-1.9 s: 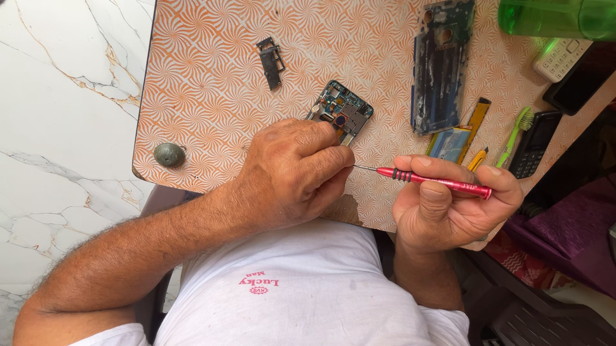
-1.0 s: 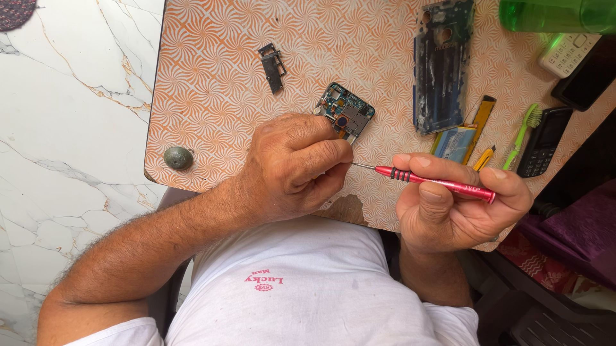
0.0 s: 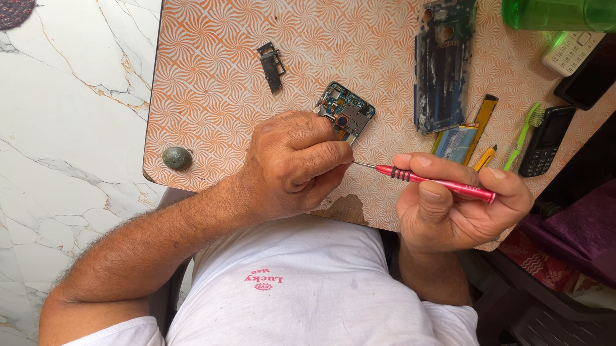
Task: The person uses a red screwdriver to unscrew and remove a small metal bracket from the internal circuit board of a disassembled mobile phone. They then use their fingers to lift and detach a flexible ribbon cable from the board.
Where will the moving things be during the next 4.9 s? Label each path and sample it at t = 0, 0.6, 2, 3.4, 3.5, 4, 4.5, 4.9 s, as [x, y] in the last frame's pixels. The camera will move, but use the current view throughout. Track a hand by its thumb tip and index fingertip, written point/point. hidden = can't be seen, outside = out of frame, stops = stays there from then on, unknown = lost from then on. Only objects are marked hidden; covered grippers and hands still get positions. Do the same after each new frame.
red screwdriver: [426, 181] [425, 175] [394, 161] [377, 156] [378, 153] [378, 151] [380, 148] [384, 149]
left hand: [348, 163]/[344, 160] [350, 164]/[344, 158] [312, 173]/[320, 153] [312, 171]/[316, 152] [310, 172]/[315, 154] [311, 175]/[310, 159] [312, 176]/[309, 159] [317, 170]/[311, 157]
right hand: [438, 188]/[491, 175] [436, 182]/[487, 168] [393, 169]/[441, 160] [373, 163]/[414, 140] [375, 149]/[385, 136] [371, 162]/[407, 136] [370, 151]/[403, 130] [376, 155]/[411, 130]

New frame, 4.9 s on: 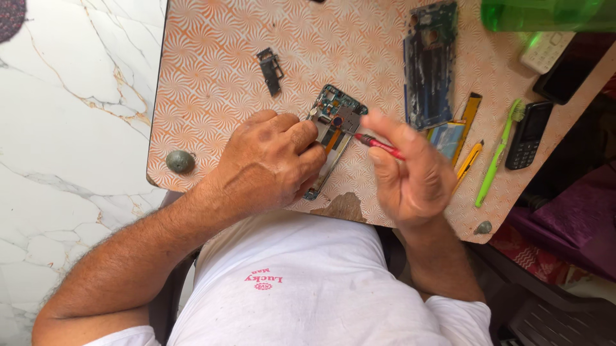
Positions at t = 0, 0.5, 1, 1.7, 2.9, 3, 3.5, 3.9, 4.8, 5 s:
disassembled phone with exposed circuit board: [327, 141] [327, 141] [327, 141] [327, 141] [327, 141] [343, 121] [362, 148] [363, 187] [362, 172] [358, 175]
left hand: [316, 171]/[310, 158] [317, 170]/[314, 158] [322, 166]/[316, 158] [323, 164]/[313, 162] [305, 177]/[311, 130] [306, 173]/[311, 128] [309, 179]/[326, 130] [353, 176]/[371, 164] [350, 176]/[349, 146] [352, 164]/[348, 151]
right hand: [372, 152]/[403, 126] [360, 151]/[398, 129] [361, 147]/[386, 132] [368, 143]/[393, 125] [379, 114]/[396, 81] [368, 107]/[389, 73] [392, 139]/[410, 105] [398, 170]/[411, 132] [390, 166]/[412, 134] [380, 172]/[404, 143]

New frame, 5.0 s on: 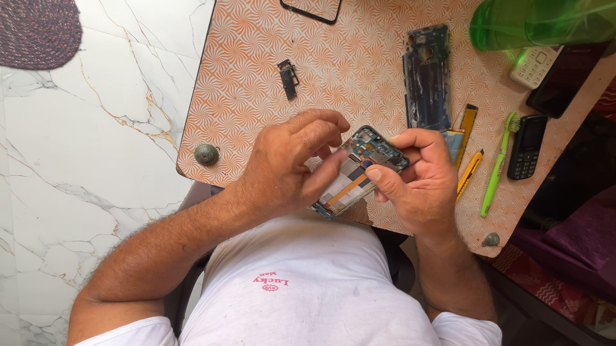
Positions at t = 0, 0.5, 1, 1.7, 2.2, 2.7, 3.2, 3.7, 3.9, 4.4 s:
left hand: [342, 155]/[338, 142] [334, 142]/[334, 152] [346, 147]/[347, 146] [342, 154]/[342, 147] [340, 147]/[340, 147] [349, 157]/[343, 151] [345, 160]/[359, 148] [347, 162]/[358, 151] [346, 160]/[356, 151] [350, 151]/[353, 156]

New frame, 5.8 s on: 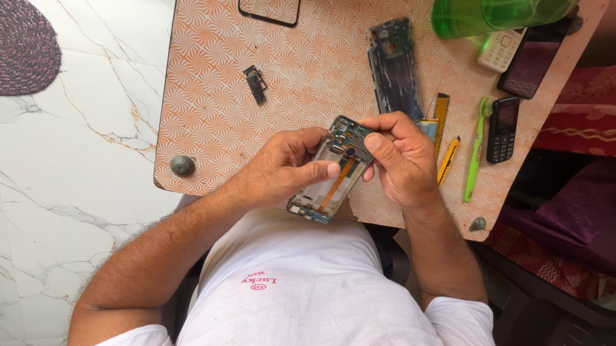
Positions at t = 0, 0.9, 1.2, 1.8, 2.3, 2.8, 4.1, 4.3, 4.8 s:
left hand: [335, 168]/[349, 152] [330, 162]/[343, 158] [333, 166]/[343, 163] [329, 164]/[345, 155] [329, 162]/[342, 159] [326, 161]/[338, 159] [317, 175]/[345, 151] stops
right hand: [374, 138]/[364, 125] [356, 137]/[349, 123] [353, 137]/[347, 129] [365, 139]/[347, 128] [360, 148]/[348, 132] [395, 99]/[404, 85] [369, 143]/[360, 131] [394, 164]/[397, 138] [400, 173]/[410, 164]

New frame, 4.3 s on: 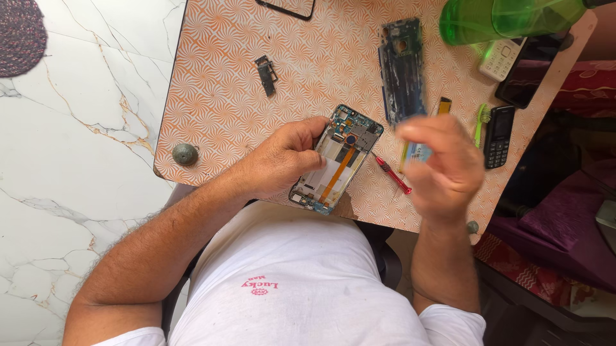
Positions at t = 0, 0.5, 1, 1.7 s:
right hand: [407, 154]/[409, 130] [410, 164]/[419, 156] [383, 141]/[393, 123] [385, 143]/[393, 122]

